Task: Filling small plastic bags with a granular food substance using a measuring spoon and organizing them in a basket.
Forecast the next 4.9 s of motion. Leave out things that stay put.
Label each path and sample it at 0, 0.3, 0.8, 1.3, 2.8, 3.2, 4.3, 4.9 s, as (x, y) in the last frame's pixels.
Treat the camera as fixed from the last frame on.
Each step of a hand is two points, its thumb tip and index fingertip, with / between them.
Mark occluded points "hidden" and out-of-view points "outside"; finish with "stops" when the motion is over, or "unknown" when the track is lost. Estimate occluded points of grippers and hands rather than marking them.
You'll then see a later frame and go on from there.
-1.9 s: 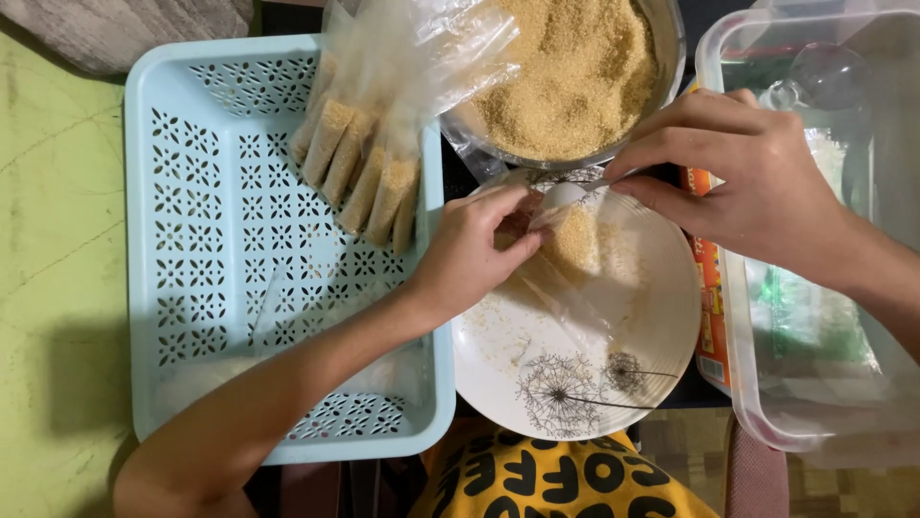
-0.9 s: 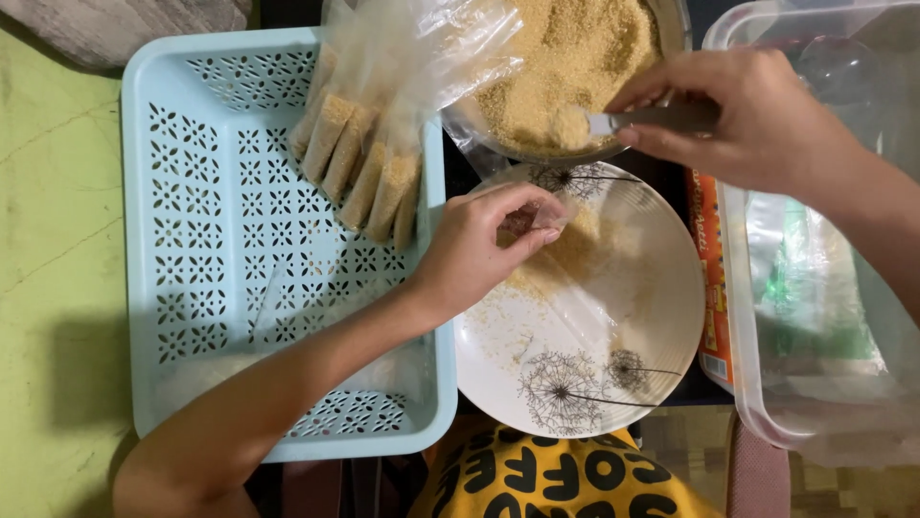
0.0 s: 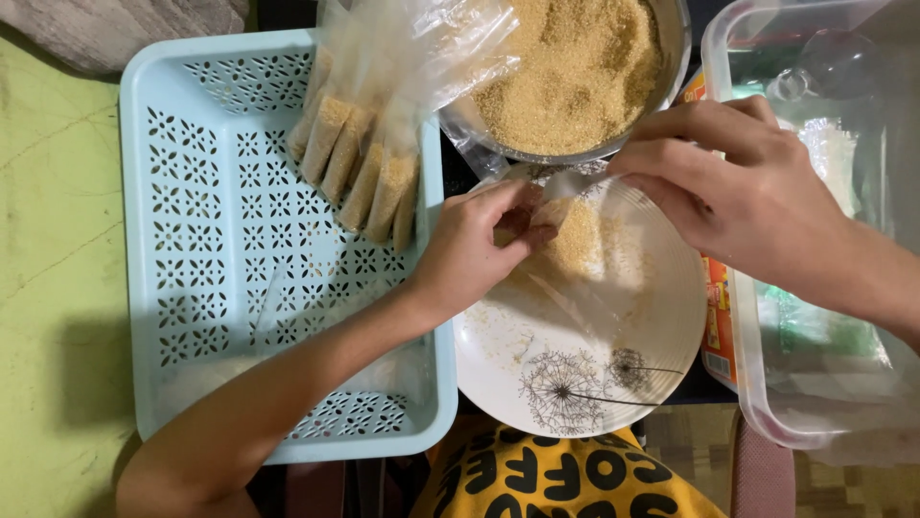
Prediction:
gray measuring spoon: (609, 173) (578, 214) (608, 85) (592, 103) (606, 74) (593, 93) (632, 171) (574, 103)
left hand: (541, 237)/(551, 192) (546, 239)/(561, 214) (554, 236)/(559, 225) (559, 238)/(559, 225) (557, 241)/(564, 221) (559, 239)/(563, 221) (556, 236)/(559, 211) (560, 236)/(564, 217)
right hand: (627, 166)/(618, 163) (579, 223)/(575, 204) (606, 87)/(609, 67) (591, 102)/(581, 93) (592, 70)/(596, 51) (590, 97)/(585, 85) (646, 160)/(645, 165) (566, 100)/(566, 86)

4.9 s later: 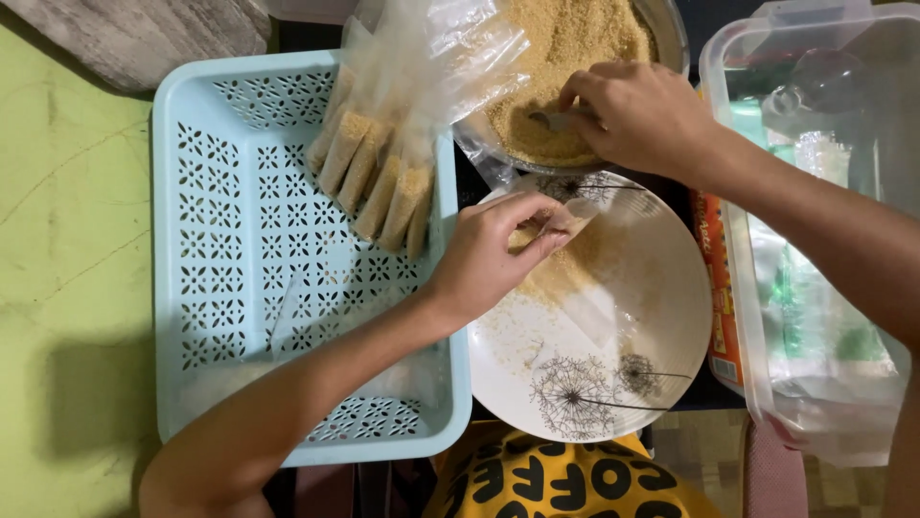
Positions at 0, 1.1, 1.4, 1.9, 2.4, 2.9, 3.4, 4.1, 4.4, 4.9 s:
gray measuring spoon: (578, 118) (647, 188) (642, 192) (617, 102) (595, 112) (640, 178) (629, 187) (572, 118) (608, 132) (633, 185)
right hand: (570, 115)/(570, 102) (655, 197)/(658, 167) (656, 180)/(657, 173) (623, 99)/(609, 86) (587, 118)/(576, 106) (647, 187)/(624, 164) (643, 173)/(629, 170) (565, 120)/(556, 107) (605, 147)/(594, 126) (638, 184)/(638, 173)

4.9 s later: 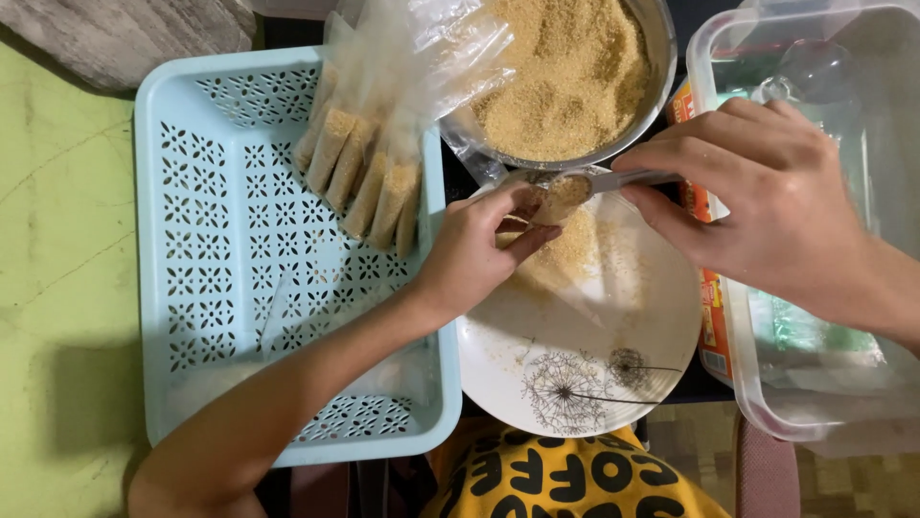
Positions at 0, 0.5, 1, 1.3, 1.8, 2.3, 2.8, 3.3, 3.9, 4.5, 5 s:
gray measuring spoon: (618, 180) (598, 117) (598, 113) (598, 113) (598, 113) (598, 113) (598, 113) (598, 113) (581, 97) (566, 96) (627, 132)
narrow clear plastic bag: (539, 253) (538, 249) (537, 225) (541, 230) (578, 139) (576, 128) (522, 176) (553, 261) (555, 269) (548, 264) (545, 260)
left hand: (562, 236)/(554, 210) (552, 233)/(554, 213) (514, 224)/(538, 167) (524, 227)/(543, 169) (563, 234)/(566, 179) (557, 230)/(566, 189) (543, 200)/(529, 176) (547, 219)/(560, 217) (566, 253)/(557, 237) (558, 232)/(534, 232) (560, 232)/(541, 224)
right hand: (623, 179)/(623, 167) (606, 112)/(609, 108) (567, 199)/(546, 165) (560, 206)/(557, 187) (651, 45)/(653, 87) (695, 16)/(665, 21) (545, 233)/(531, 167) (592, 270)/(569, 251) (582, 97)/(589, 73) (585, 93)/(548, 80) (614, 145)/(599, 121)

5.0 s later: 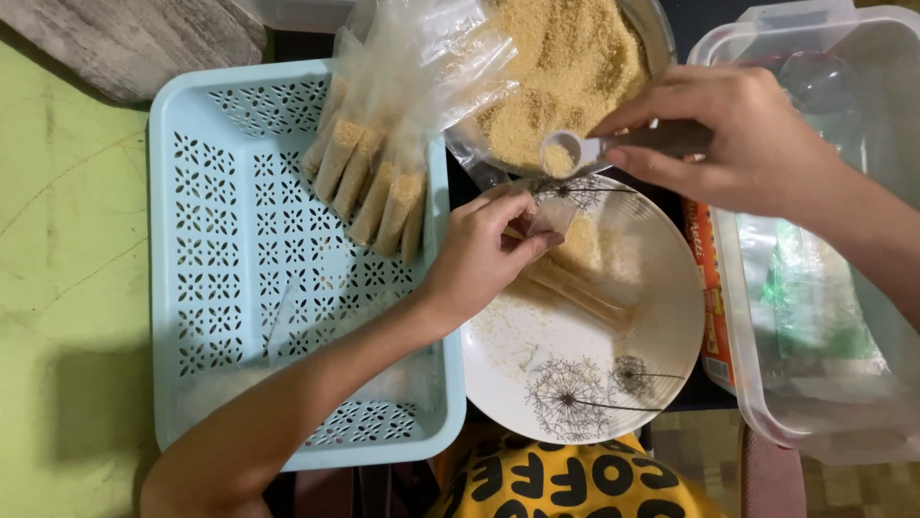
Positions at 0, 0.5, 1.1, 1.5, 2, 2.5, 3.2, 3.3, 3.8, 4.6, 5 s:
gray measuring spoon: (625, 145) (619, 181) (609, 109) (578, 105) stops
narrow clear plastic bag: (546, 269) (545, 269) (546, 272) (553, 256) (568, 237) (624, 178) (584, 122) (510, 114) (378, 140) (375, 151) (375, 151)
left hand: (561, 241)/(543, 233) (562, 243)/(550, 225) (555, 245)/(547, 223) (543, 221)/(549, 189) (581, 287)/(576, 197) (569, 266)/(583, 250) (557, 264)/(555, 214) (557, 270)/(564, 224) (561, 269)/(565, 261) (575, 284)/(581, 282) (582, 299)/(630, 256)
right hand: (614, 157)/(599, 133) (624, 177)/(616, 167) (636, 113)/(604, 92) (573, 150)/(569, 138) (575, 220)/(601, 218) (634, 157)/(632, 168) outside/(614, 14) outside/(506, 28) (388, 54)/(381, 54) (582, 245)/(585, 227) (610, 242)/(608, 228)

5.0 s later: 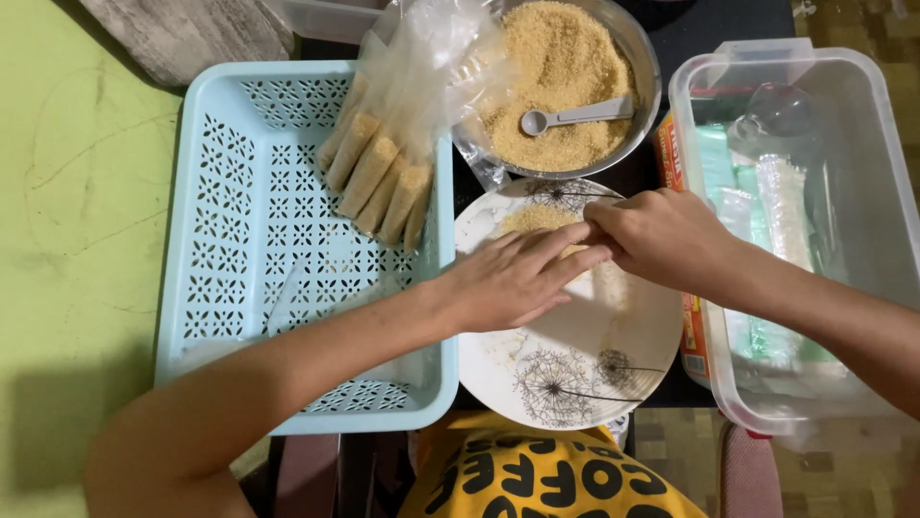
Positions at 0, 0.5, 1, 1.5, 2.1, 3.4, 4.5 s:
narrow clear plastic bag: hidden hidden hidden (465, 252) (566, 195) (554, 239) (566, 251)
left hand: (570, 286)/(615, 243) (511, 265)/(540, 256) (396, 296)/(386, 267) (455, 255)/(458, 257) (528, 217)/(541, 191) (544, 226)/(548, 219) (543, 265)/(564, 251)
right hand: (599, 241)/(597, 229) (576, 243)/(554, 227) (443, 264)/(433, 257) (499, 273)/(473, 233) (601, 205)/(594, 166) (547, 262)/(523, 266) (575, 233)/(568, 153)

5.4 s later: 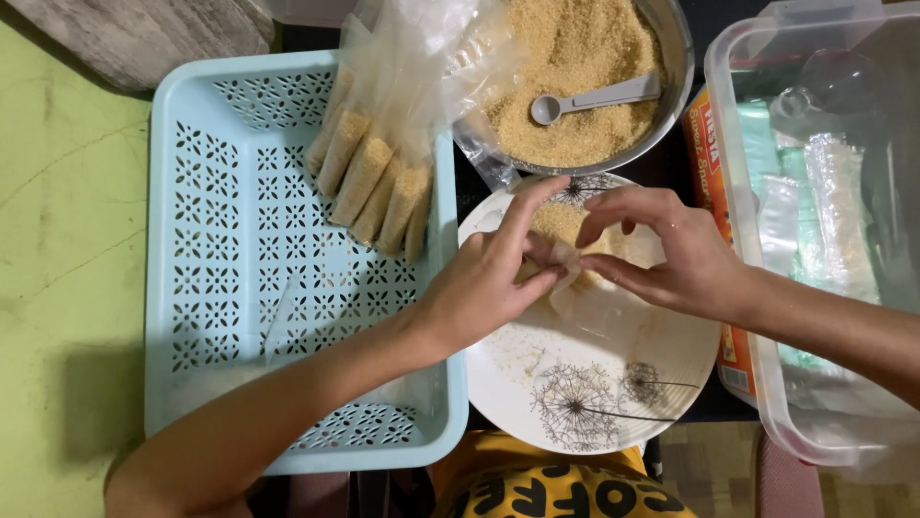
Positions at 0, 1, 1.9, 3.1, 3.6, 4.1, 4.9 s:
gray measuring spoon: (595, 99) (595, 99) (595, 99) (602, 75) (583, 107) (603, 106) (631, 194)
narrow clear plastic bag: (571, 276) (565, 289) (561, 288) (547, 296) (546, 297) (542, 284) (540, 271)
left hand: (556, 279)/(565, 185) (557, 280)/(570, 208) (561, 283)/(567, 266) (561, 281)/(564, 264) (556, 279)/(567, 258) (559, 260)/(560, 244) (560, 253)/(559, 226)
right hand: (582, 258)/(589, 202) (580, 261)/(579, 262) (577, 272)/(575, 266) (604, 68)/(595, 80) (591, 104)/(562, 108) (598, 115)/(598, 108) (630, 205)/(629, 178)

